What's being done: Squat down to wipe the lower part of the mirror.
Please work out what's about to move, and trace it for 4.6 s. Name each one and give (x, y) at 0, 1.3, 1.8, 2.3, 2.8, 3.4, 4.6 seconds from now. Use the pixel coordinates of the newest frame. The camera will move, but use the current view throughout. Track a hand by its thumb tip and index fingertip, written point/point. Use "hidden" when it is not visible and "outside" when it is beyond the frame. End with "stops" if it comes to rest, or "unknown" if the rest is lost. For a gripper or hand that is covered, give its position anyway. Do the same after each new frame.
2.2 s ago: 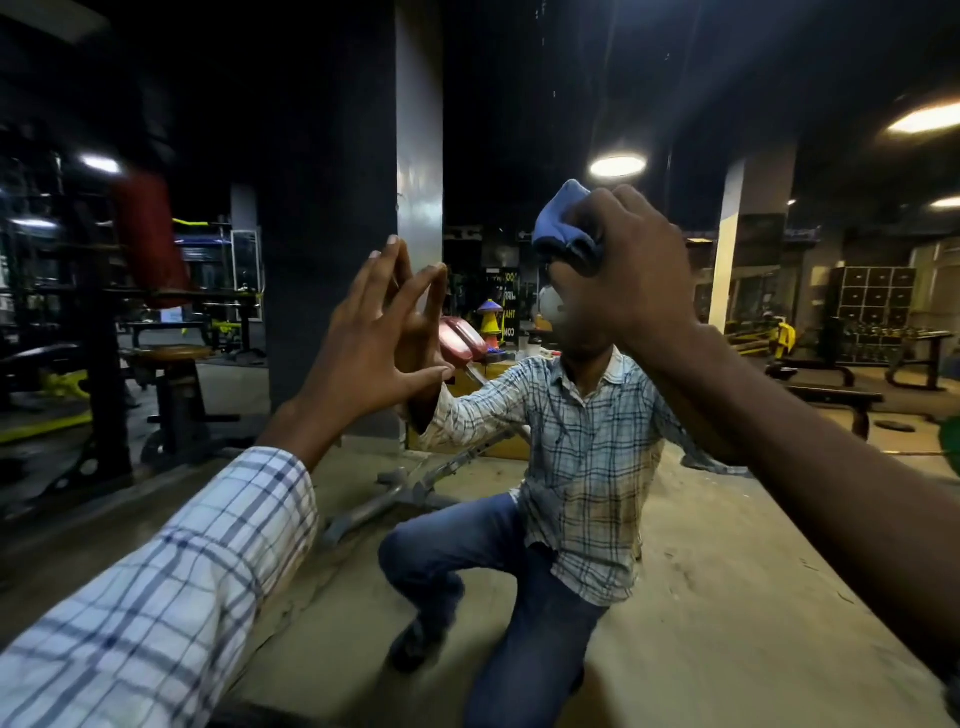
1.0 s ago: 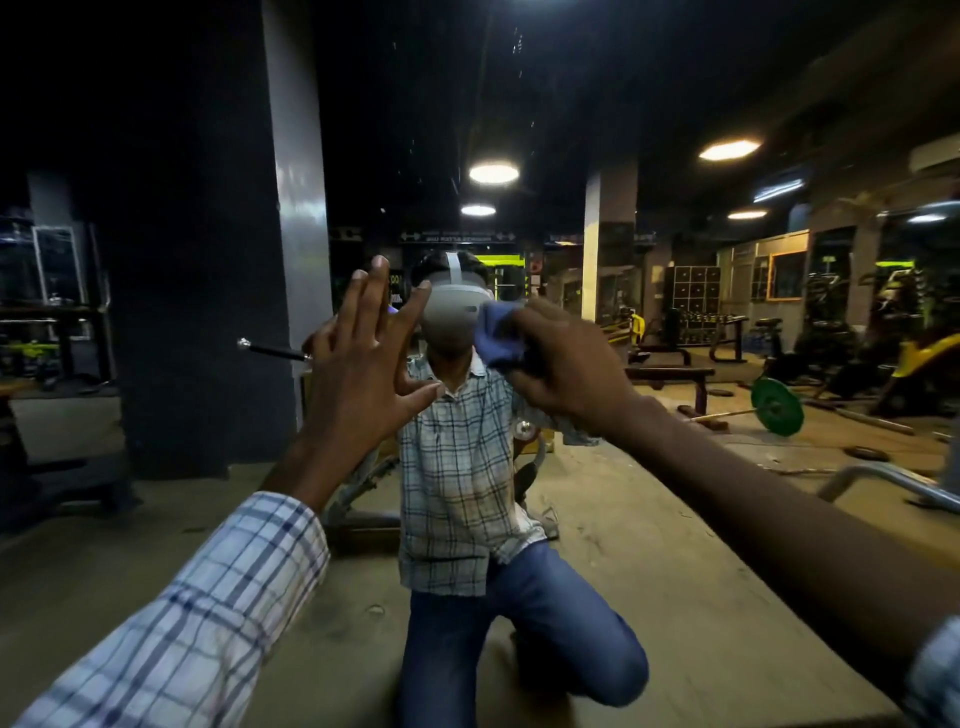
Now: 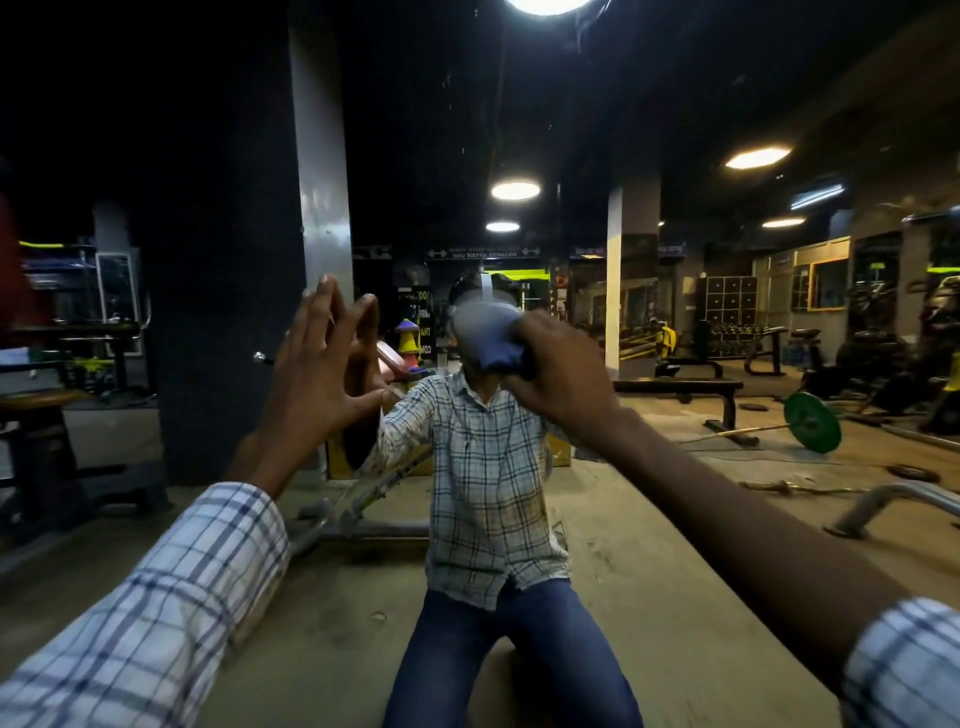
blue cleaning cloth: (492, 336) (652, 310) (660, 348) (646, 310) (742, 270) (741, 277) (781, 323)
left hand: (393, 394)/(364, 292) (524, 402)/(501, 310) (581, 398)/(559, 312) (611, 395)/(583, 314) (606, 400)/(581, 314) (632, 380)/(599, 303) (636, 390)/(611, 302)
right hand: (499, 366)/(505, 336) (650, 335)/(659, 306) (666, 382)/(666, 344) (647, 338)/(649, 303) (738, 300)/(745, 271) (737, 303)/(746, 272) (769, 352)/(782, 321)

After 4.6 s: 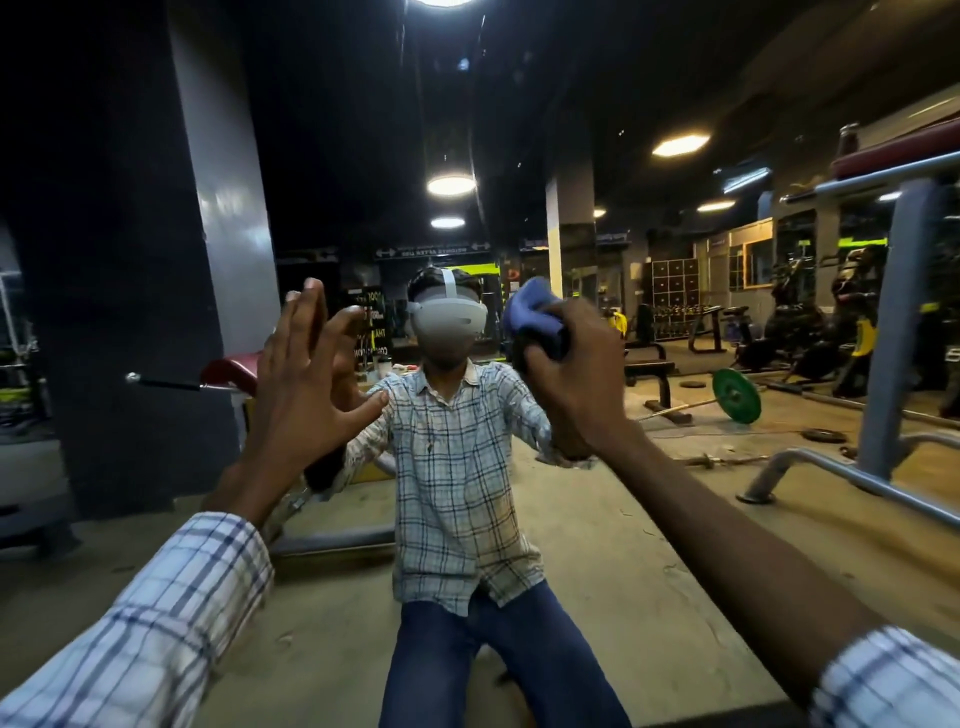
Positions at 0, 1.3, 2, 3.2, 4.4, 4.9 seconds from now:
blue cleaning cloth: (534, 315) (612, 400) (607, 402) (609, 411) (744, 375) (738, 391)
left hand: (390, 395)/(350, 305) (564, 409)/(535, 322) (569, 408)/(530, 321) (567, 407)/(529, 323) (576, 412)/(532, 321) (713, 411)/(681, 334)
right hand: (525, 345)/(535, 313) (622, 437)/(614, 405) (612, 437)/(611, 406) (607, 445)/(608, 412) (738, 400)/(754, 378) (735, 422)/(738, 392)

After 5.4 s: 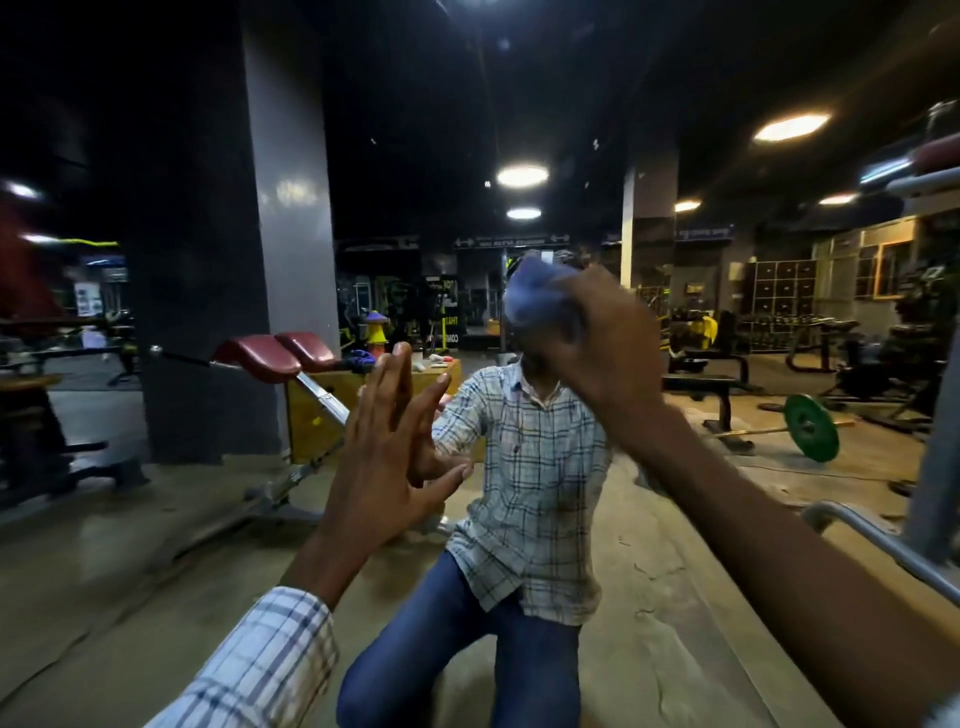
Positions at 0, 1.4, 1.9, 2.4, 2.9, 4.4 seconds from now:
blue cleaning cloth: (540, 297) (609, 275) (562, 342) (529, 515) (647, 369) (929, 260)
left hand: (470, 462)/(437, 371) (466, 461)/(434, 374) (468, 464)/(436, 373) (471, 469)/(438, 372) (500, 475)/(467, 377) (767, 458)/(764, 367)
right hand: (541, 324)/(552, 288) (593, 291)/(620, 271) (547, 370)/(568, 344) (552, 551)/(525, 521) (647, 394)/(648, 354) (920, 282)/(951, 247)

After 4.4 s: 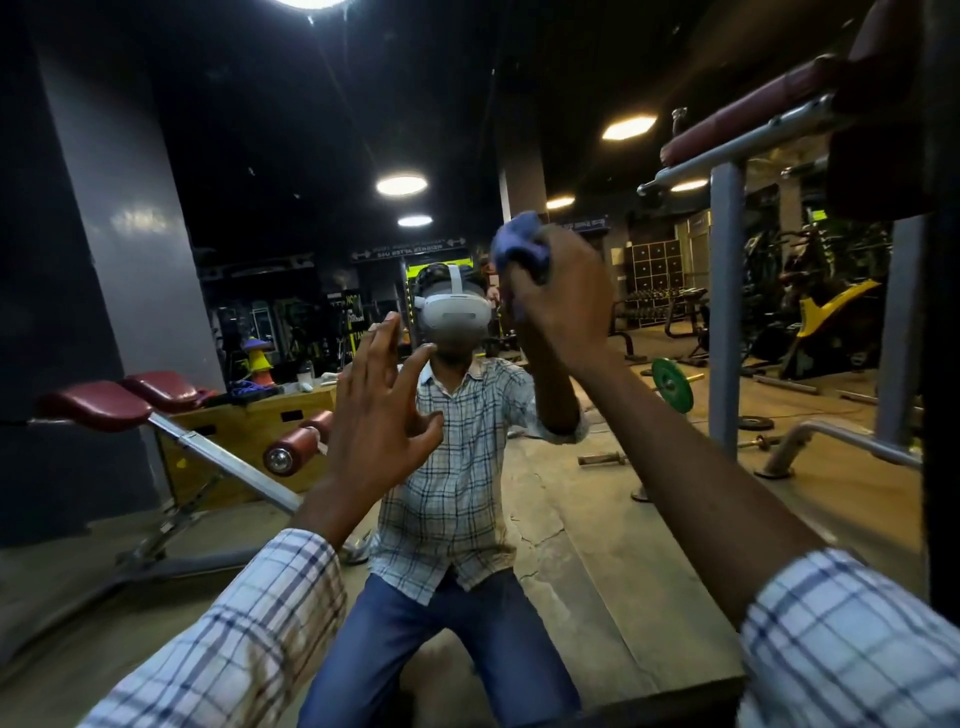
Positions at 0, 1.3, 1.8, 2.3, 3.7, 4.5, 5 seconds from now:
blue cleaning cloth: (521, 246) (560, 321) (560, 322) (559, 321) (537, 340) (625, 406) (706, 319)
left hand: (443, 417)/(426, 344) (466, 411)/(442, 341) (464, 409)/(440, 341) (472, 407)/(444, 342) (481, 411)/(446, 342) (560, 421)/(549, 357) (659, 397)/(642, 336)
right hand: (517, 263)/(533, 235) (549, 341)/(567, 324) (551, 343)/(569, 326) (548, 337)/(568, 321) (537, 364)/(544, 339) (629, 435)/(630, 406) (704, 341)/(712, 312)

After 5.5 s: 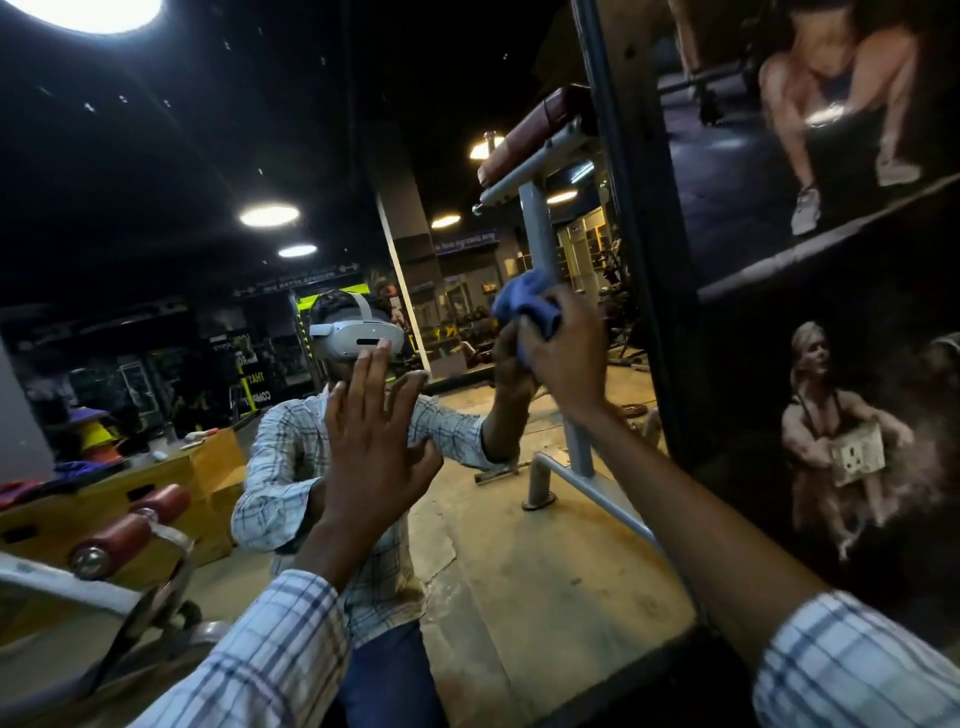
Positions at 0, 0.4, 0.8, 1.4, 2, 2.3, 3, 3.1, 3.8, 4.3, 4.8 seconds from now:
blue cleaning cloth: (530, 303) (534, 390) (555, 334) (550, 216) (608, 370) (624, 420) (595, 445) (589, 407) outside (747, 3) (741, 143)
left hand: (431, 440)/(413, 375) (456, 435)/(431, 371) (482, 423)/(454, 358) (498, 415)/(471, 351) (498, 417)/(471, 348) (497, 423)/(472, 351) (583, 462)/(580, 438) (582, 424)/(576, 404) outside outside/(673, 17) (698, 129)/(693, 121)
right hand: (522, 318)/(538, 299) (531, 417)/(539, 389) (552, 358)/(562, 333) (549, 231)/(559, 200) (606, 387)/(611, 365) (619, 442)/(621, 427) (608, 486)/(580, 451) (603, 436)/(579, 409) outside outside/(776, 33) (742, 120)/(749, 178)

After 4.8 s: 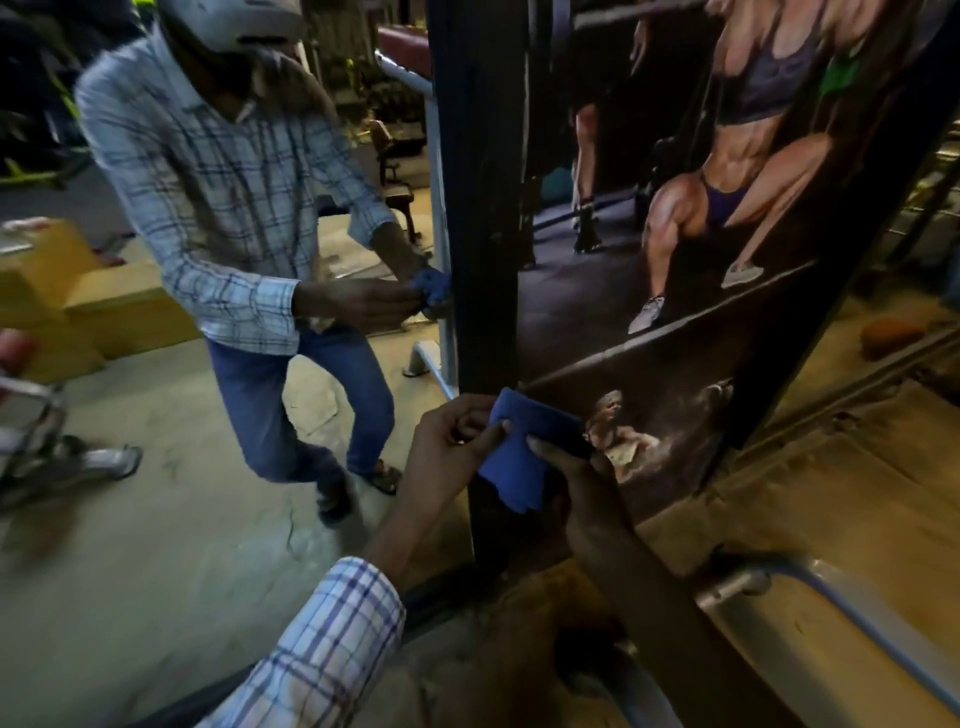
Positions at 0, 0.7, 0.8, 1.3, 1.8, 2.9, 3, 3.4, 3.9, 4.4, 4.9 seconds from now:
blue cleaning cloth: (526, 446) (489, 460) (484, 452) (434, 429) (441, 436) (385, 484) (367, 532) (420, 518) (383, 463) (357, 455) (357, 464)
left hand: (500, 424)/(503, 407) (392, 503)/(373, 474) (394, 508)/(375, 480) (369, 507)/(343, 466) (350, 517)/(318, 483) (335, 519)/(294, 489) (334, 520)/(295, 489) (336, 520)/(296, 489) (338, 527)/(301, 494) (332, 529)/(298, 498) (328, 530)/(291, 502)
right hand: (527, 444)/(542, 430) (485, 457)/(499, 451) (478, 452)/(491, 444) (425, 443)/(436, 424) (436, 446)/(440, 429) (387, 496)/(388, 482) (376, 540)/(357, 534) (433, 532)/(415, 519) (389, 475)/(385, 461) (356, 471)/(360, 453) (352, 472)/(361, 463)

